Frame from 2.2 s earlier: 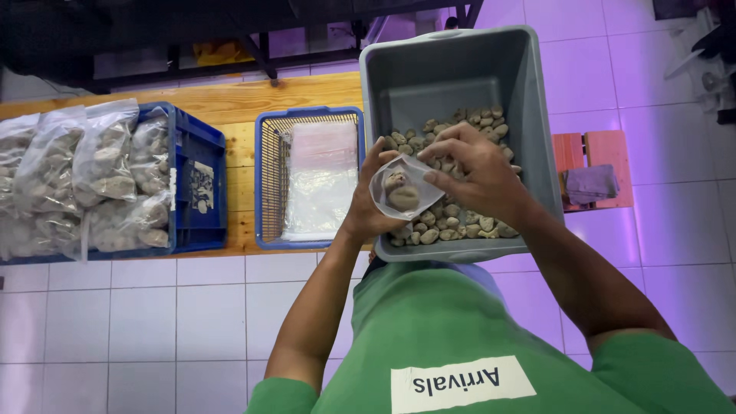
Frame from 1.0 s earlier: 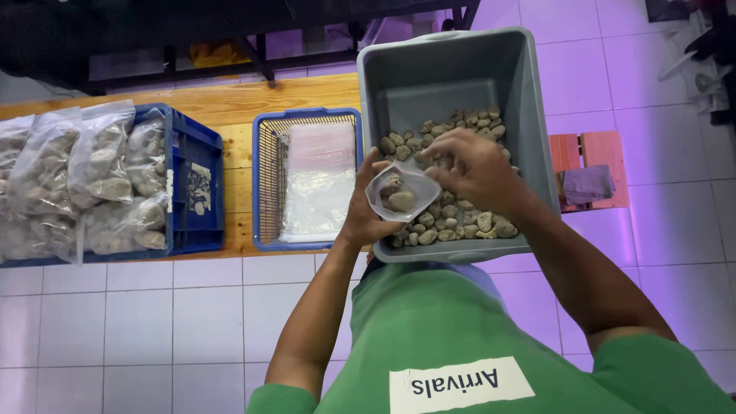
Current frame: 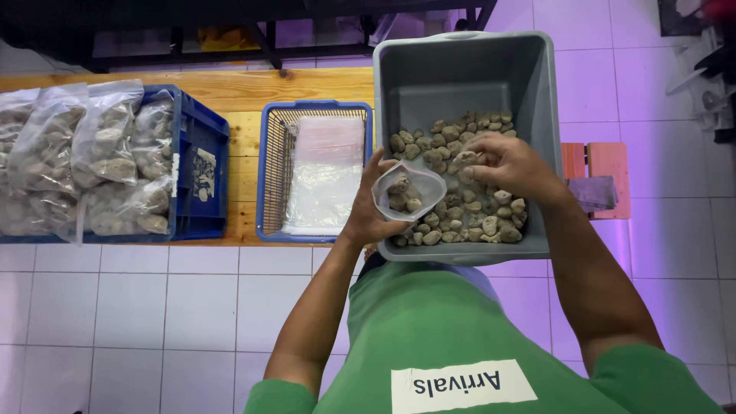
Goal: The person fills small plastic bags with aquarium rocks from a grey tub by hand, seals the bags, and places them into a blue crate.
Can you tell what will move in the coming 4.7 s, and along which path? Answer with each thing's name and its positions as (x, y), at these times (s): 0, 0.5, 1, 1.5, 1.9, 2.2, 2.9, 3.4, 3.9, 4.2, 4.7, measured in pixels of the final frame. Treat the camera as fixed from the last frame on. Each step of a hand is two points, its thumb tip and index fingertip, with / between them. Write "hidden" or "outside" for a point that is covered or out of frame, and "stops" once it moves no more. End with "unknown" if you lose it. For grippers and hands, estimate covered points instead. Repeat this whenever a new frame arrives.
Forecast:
right hand: (467, 167)/(463, 153) (435, 181)/(428, 154) (436, 142)/(436, 130) (444, 146)/(446, 137) (438, 153)/(434, 142) (444, 168)/(446, 156) (451, 148)/(452, 130) (458, 166)/(445, 154) (453, 183)/(449, 168) (430, 182)/(424, 161) (451, 175)/(447, 160)

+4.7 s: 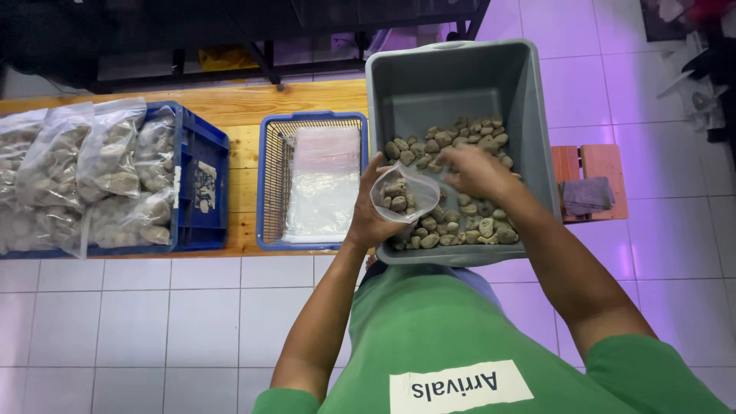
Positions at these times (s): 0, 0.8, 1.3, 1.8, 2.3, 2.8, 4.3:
right hand: (445, 178)/(441, 164) (451, 187)/(452, 172) (432, 140)/(431, 128) (431, 187)/(427, 165) (440, 154)/(437, 129) (441, 175)/(437, 160) (416, 217)/(424, 204)

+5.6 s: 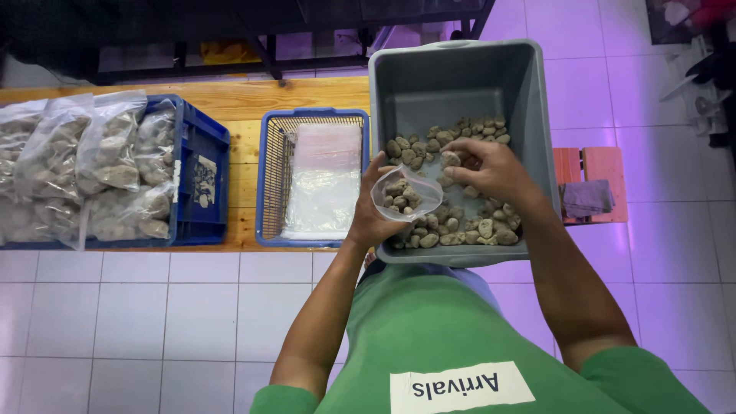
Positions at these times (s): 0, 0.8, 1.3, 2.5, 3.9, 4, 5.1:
right hand: (448, 169)/(446, 144) (432, 190)/(431, 179) (432, 163)/(431, 142) (452, 183)/(450, 165) (448, 156)/(451, 140) (438, 162)/(443, 142) (456, 204)/(449, 173)

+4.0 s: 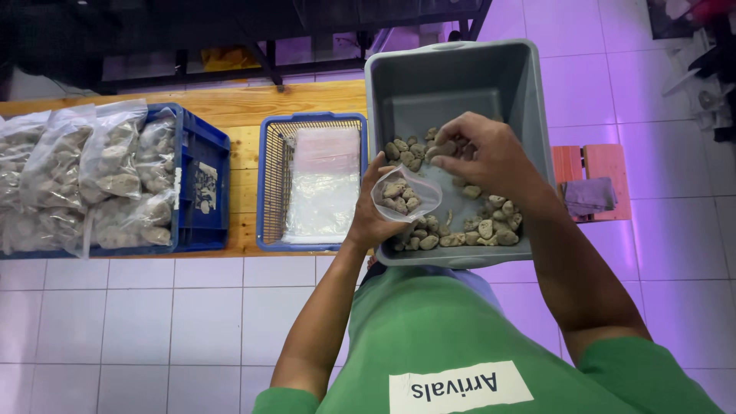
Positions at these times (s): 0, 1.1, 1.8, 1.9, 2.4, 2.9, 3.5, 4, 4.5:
right hand: (434, 164)/(439, 144) (456, 205)/(448, 175) (426, 158)/(426, 144) (424, 190)/(421, 172) (430, 171)/(434, 155) (430, 142)/(429, 138) (426, 220)/(422, 204) (428, 182)/(428, 163) (431, 196)/(429, 183)

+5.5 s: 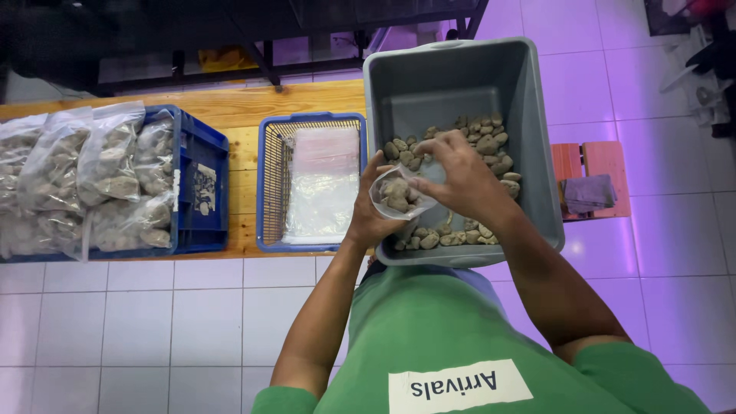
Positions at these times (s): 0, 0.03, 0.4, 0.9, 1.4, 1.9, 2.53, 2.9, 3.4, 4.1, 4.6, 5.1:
small clear plastic zip bag: (401, 193) (401, 194) (414, 189) (443, 194) (449, 196) (461, 192) (476, 215) (476, 215) (473, 213) (456, 191) (444, 186) (428, 188)
left hand: (418, 216)/(378, 152) (418, 216)/(378, 152) (433, 209)/(392, 142) (453, 206)/(432, 149) (451, 203)/(430, 152) (459, 201)/(447, 144) (459, 198)/(453, 155) (458, 194)/(448, 197) (452, 192)/(438, 206) (431, 177)/(416, 196) (419, 176)/(410, 193) (415, 175)/(417, 189)
right hand: (414, 177)/(416, 150) (416, 179)/(418, 151) (442, 167)/(431, 160) (461, 176)/(453, 167) (472, 177)/(463, 171) (486, 177)/(480, 167) (488, 180)/(485, 175) (493, 161)/(497, 154) (502, 210)/(500, 184) (481, 173)/(475, 151) (464, 162)/(458, 152) (469, 206)/(471, 192)

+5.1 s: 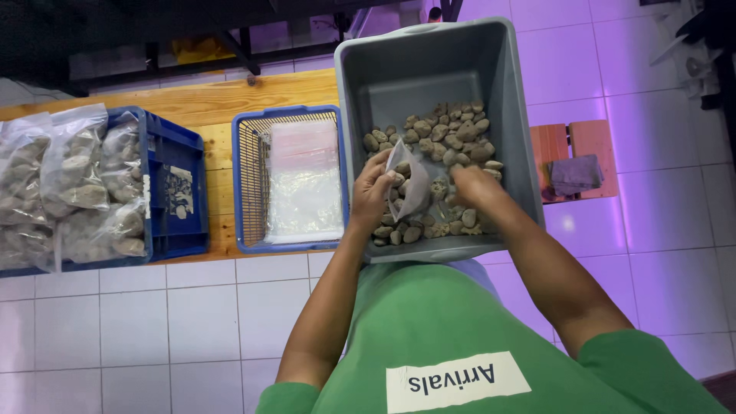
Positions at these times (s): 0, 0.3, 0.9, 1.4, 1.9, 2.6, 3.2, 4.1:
small clear plastic zip bag: (406, 184) (428, 189) (428, 187) (420, 187) (413, 182) stops
left hand: (392, 170)/(395, 185) (409, 172)/(409, 189) (403, 176)/(410, 187) (403, 180)/(396, 197) (390, 174)/(389, 192) stops
right hand: (452, 196)/(454, 181) (449, 189)/(451, 184) (440, 187)/(432, 160) (459, 177)/(458, 168) (462, 157)/(471, 138) (449, 169)/(448, 148) (446, 140)/(455, 119) (445, 166)/(446, 166)

